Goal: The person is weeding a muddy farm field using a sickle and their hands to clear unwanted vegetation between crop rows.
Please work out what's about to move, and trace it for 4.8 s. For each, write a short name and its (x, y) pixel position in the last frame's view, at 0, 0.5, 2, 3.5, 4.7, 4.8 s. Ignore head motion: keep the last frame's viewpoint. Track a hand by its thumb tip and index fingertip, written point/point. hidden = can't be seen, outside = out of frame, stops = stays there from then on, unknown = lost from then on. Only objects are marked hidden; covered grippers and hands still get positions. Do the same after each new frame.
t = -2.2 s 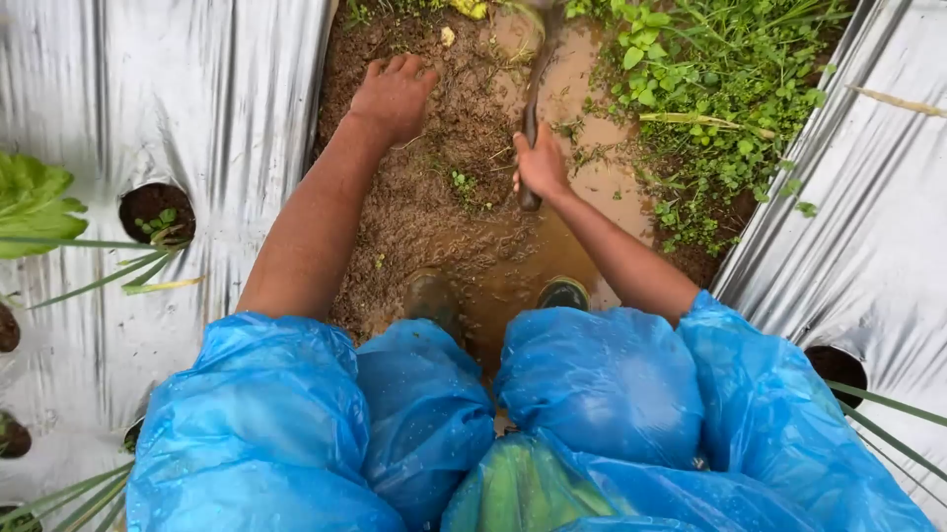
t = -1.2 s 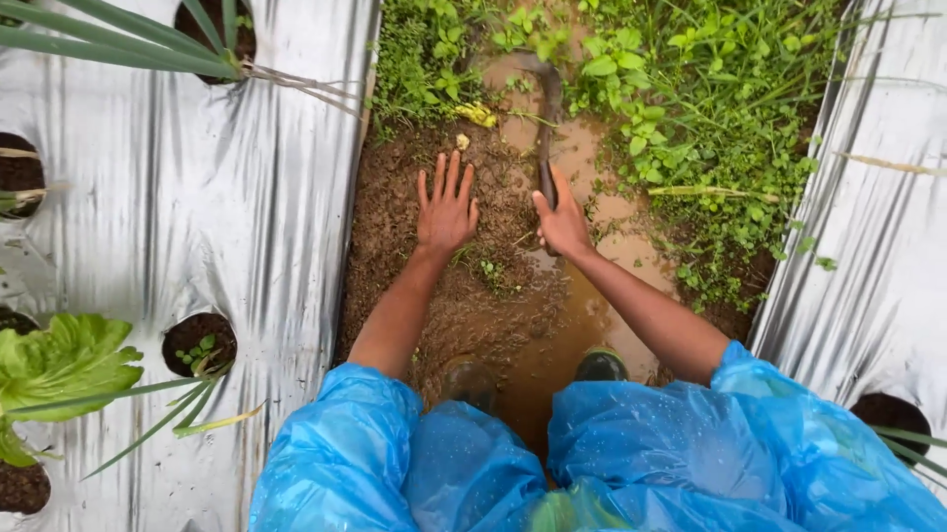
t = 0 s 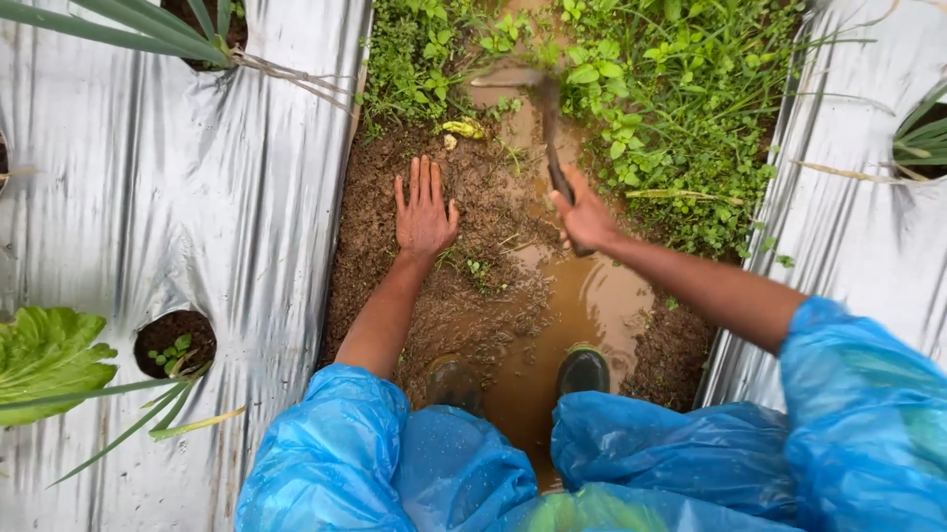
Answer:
curved sickle with dark handle: (550, 143) (513, 191) (511, 178) (542, 177) (518, 202) (501, 190)
wilted yellow leaf: (463, 129) (463, 129) (463, 129) (483, 206) stops
left hand: (451, 199)/(435, 163) (451, 198)/(437, 164) (449, 199)/(433, 162) (478, 223)/(481, 199) (428, 208)/(421, 180) (426, 209)/(419, 181)
right hand: (555, 197)/(561, 174) (516, 232)/(514, 237) (522, 223)/(525, 233) (547, 223)/(549, 226) (531, 250)/(532, 254) (512, 230)/(513, 236)

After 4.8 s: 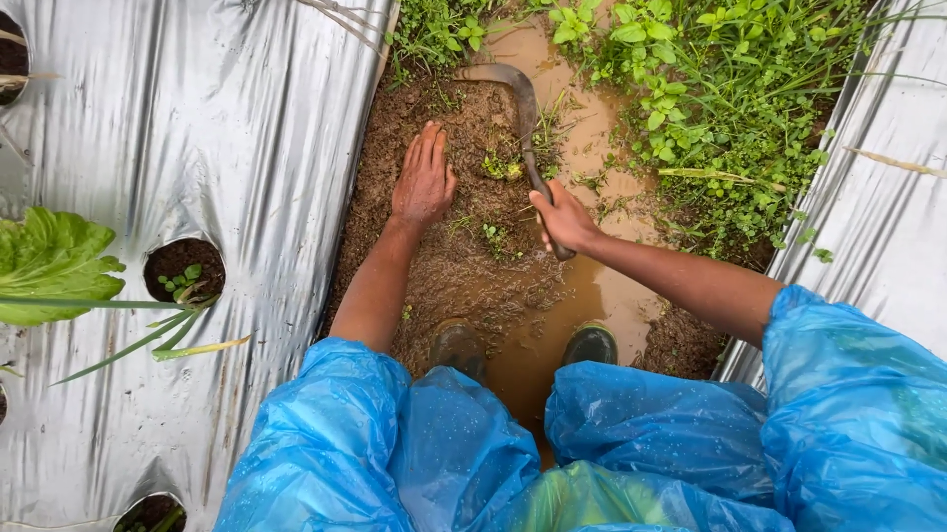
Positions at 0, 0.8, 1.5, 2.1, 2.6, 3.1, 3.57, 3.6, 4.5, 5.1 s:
curved sickle with dark handle: (528, 151) (606, 172) (623, 163) (612, 169) (610, 169) (602, 170) (601, 244) (605, 241) (684, 188) (613, 203)
clump of thin grassy weeds: (539, 145) (539, 145) (545, 150) (547, 148) (554, 142) (557, 146) (569, 181) (569, 180) (541, 138) (541, 138)
small broadleaf weed sprig: hidden hidden hidden hidden hidden hidden hidden hidden (634, 102) (634, 150)
left hand: (448, 166)/(444, 135) (449, 139)/(453, 123) (529, 177)/(531, 156) (536, 193)/(525, 184) (536, 188)/(540, 172) (538, 191)/(527, 140) (535, 205)/(546, 137) (534, 206)/(549, 142) (585, 185)/(578, 169) (578, 144)/(576, 141)
right hand: (536, 195)/(536, 202) (608, 224)/(610, 226) (611, 211)/(615, 217) (600, 219)/(605, 222) (596, 217)/(601, 219) (590, 212)/(593, 219) (612, 293)/(615, 288) (617, 293)/(620, 286) (673, 242)/(682, 246) (579, 223)/(566, 234)

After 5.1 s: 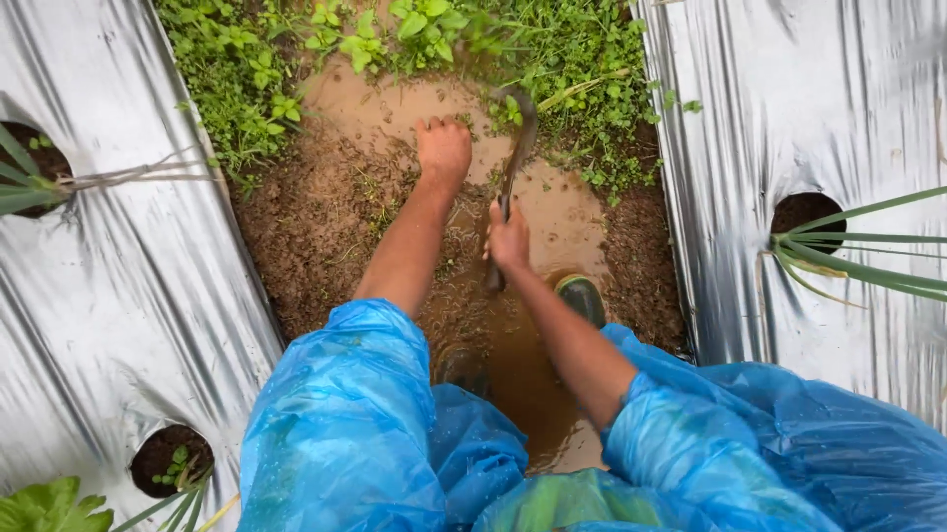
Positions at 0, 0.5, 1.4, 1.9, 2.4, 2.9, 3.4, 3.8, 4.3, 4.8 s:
curved sickle with dark handle: (513, 168) (499, 180) (511, 176) (514, 182) (511, 185) (504, 191) (497, 196) (498, 191) (481, 196) (479, 188)
small broadleaf weed sprig: (506, 109) (497, 119) (484, 125) (483, 124) (482, 123) (481, 122) (477, 118) (473, 117) (455, 101) (431, 98)
left hand: (456, 134)/(453, 133) (450, 128)/(449, 128) (466, 123)/(464, 108) (475, 151)/(510, 121) (477, 135)/(477, 122) (468, 119)/(474, 114) (465, 117)/(474, 109) (459, 118)/(470, 104) (443, 114)/(447, 94) (426, 126)/(423, 90)
right hand: (496, 203)/(492, 217) (478, 215)/(479, 219) (490, 208)/(495, 213) (493, 216)/(498, 218) (489, 217)/(499, 216) (483, 219)/(484, 223) (472, 223)/(474, 226) (477, 217)/(475, 221) (460, 227)/(474, 227) (456, 218)/(453, 222)

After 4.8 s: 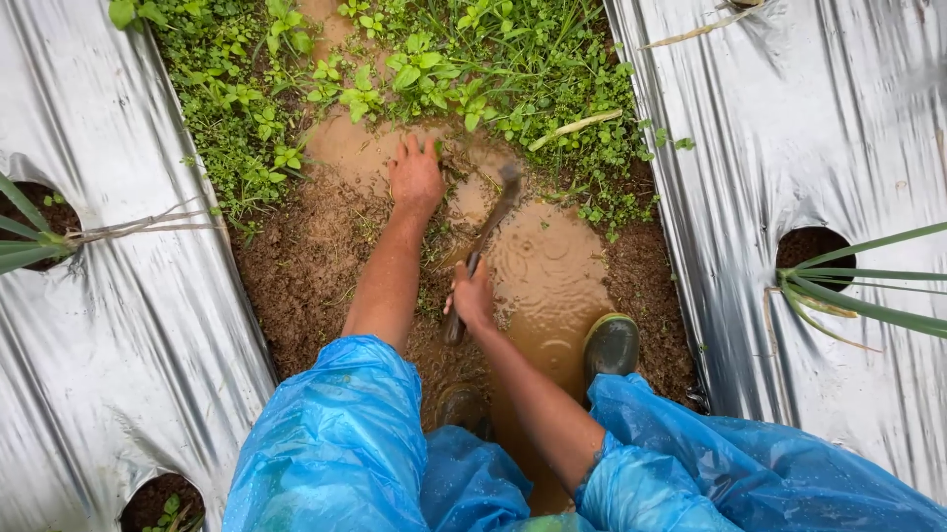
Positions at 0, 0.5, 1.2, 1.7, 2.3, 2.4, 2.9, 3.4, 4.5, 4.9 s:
curved sickle with dark handle: (484, 236) (487, 234) (495, 205) (490, 218) (494, 235) (495, 230) (485, 232) (478, 252) (473, 257) (473, 285)
small broadleaf weed sprig: (475, 109) (462, 120) (451, 133) (471, 122) (445, 152) (446, 156) hidden hidden (439, 187) (441, 183)
left hand: (432, 177)/(429, 143) (459, 174)/(446, 160) (457, 193)/(472, 164) (470, 177)/(481, 142) (471, 178)/(457, 168) (465, 180)/(457, 174) (463, 204)/(451, 205) (462, 210)/(447, 207) (461, 220)/(458, 200) (462, 216)/(458, 198)
right hand: (462, 266)/(459, 269) (465, 262)/(461, 266) (479, 235)/(481, 236) (471, 251)/(467, 257) (474, 268)/(470, 276) (479, 255)/(475, 264) (469, 262)/(467, 270) (459, 284)/(462, 289) (462, 286)/(468, 282) (456, 312)/(461, 307)

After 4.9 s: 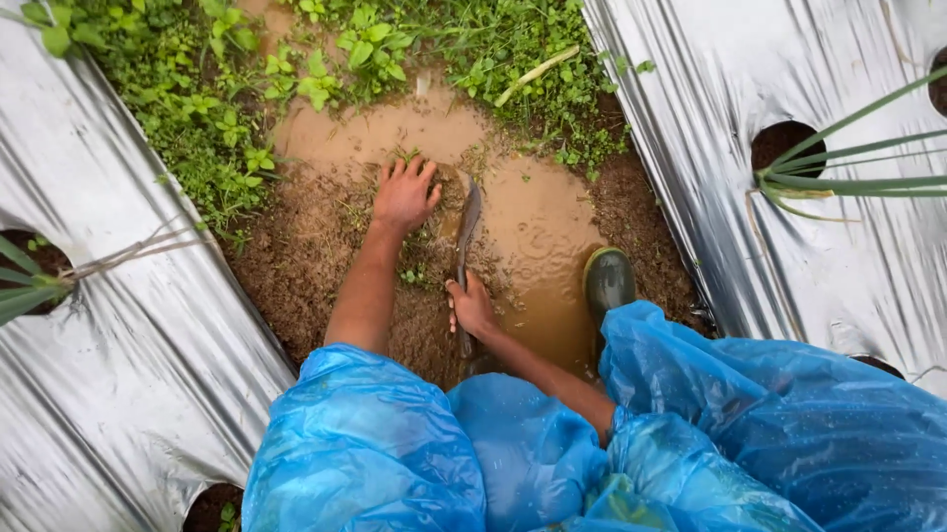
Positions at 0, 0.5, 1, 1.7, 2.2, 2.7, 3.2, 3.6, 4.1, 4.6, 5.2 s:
curved sickle with dark handle: (463, 251) (483, 142) (510, 116) (510, 89) (555, 152) (555, 225) (546, 233) (545, 189) (542, 253) (571, 189) (570, 186)
clump of thin grassy weeds: (361, 216) (361, 216) (361, 216) (375, 240) (393, 237) stops
small broadleaf weed sprig: (410, 155) (408, 166) (424, 182) (422, 196) (419, 206) stops
left hand: (438, 185)/(430, 168) (433, 195)/(429, 183) (441, 213)/(442, 196) (444, 242)/(445, 221) (436, 177)/(439, 165) (481, 204)/(465, 160) (468, 197)/(459, 158) (466, 196)/(454, 160) (479, 218)/(483, 165) (506, 220)/(499, 174) (502, 216)/(495, 200)
right hand: (451, 280)/(456, 275) (471, 190)/(487, 184) (534, 154)/(539, 142) (559, 110)/(546, 97) (576, 203)/(576, 201) (559, 256)/(560, 262) (542, 266)/(542, 273) (541, 221)/(540, 228) (542, 285)/(547, 287) (568, 228)/(569, 230) (566, 221)/(566, 227)

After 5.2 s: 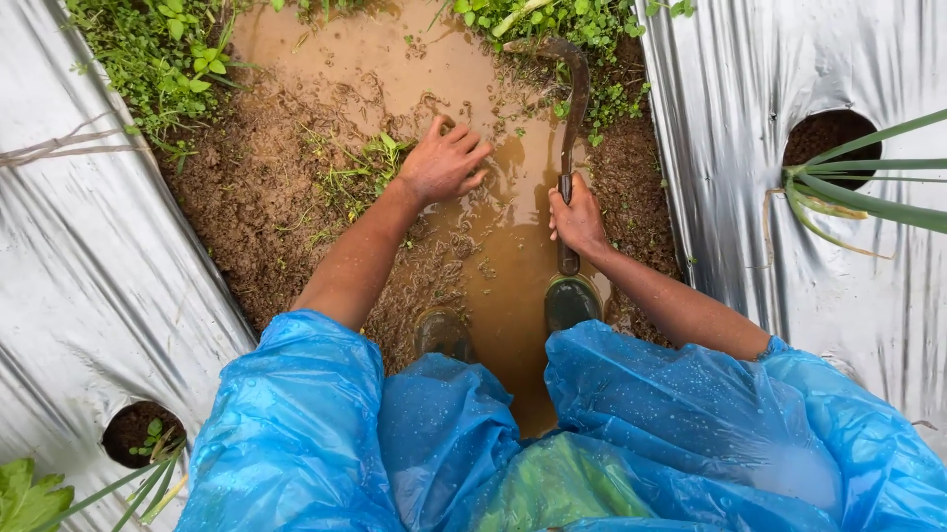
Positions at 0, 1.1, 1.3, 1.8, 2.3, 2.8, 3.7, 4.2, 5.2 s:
curved sickle with dark handle: (568, 149) (695, 34) (718, 36) (723, 40) (722, 42) (723, 45) (725, 41) (717, 38) (722, 44)
left hand: (486, 172)/(480, 151) (496, 155)/(501, 142) (589, 121)/(601, 93) (621, 92)/(633, 94) (624, 169)/(643, 160) (630, 149)/(643, 151) (608, 102)/(626, 105) (604, 121)/(591, 103) (580, 131)/(577, 127)
right hand: (556, 189)/(555, 196) (648, 97)/(671, 94) (690, 92)/(713, 100) (709, 84)/(733, 98) (714, 82)/(729, 95) (712, 82)/(729, 96) (713, 84)/(727, 98) (706, 90)/(710, 90) (711, 83)/(719, 94)

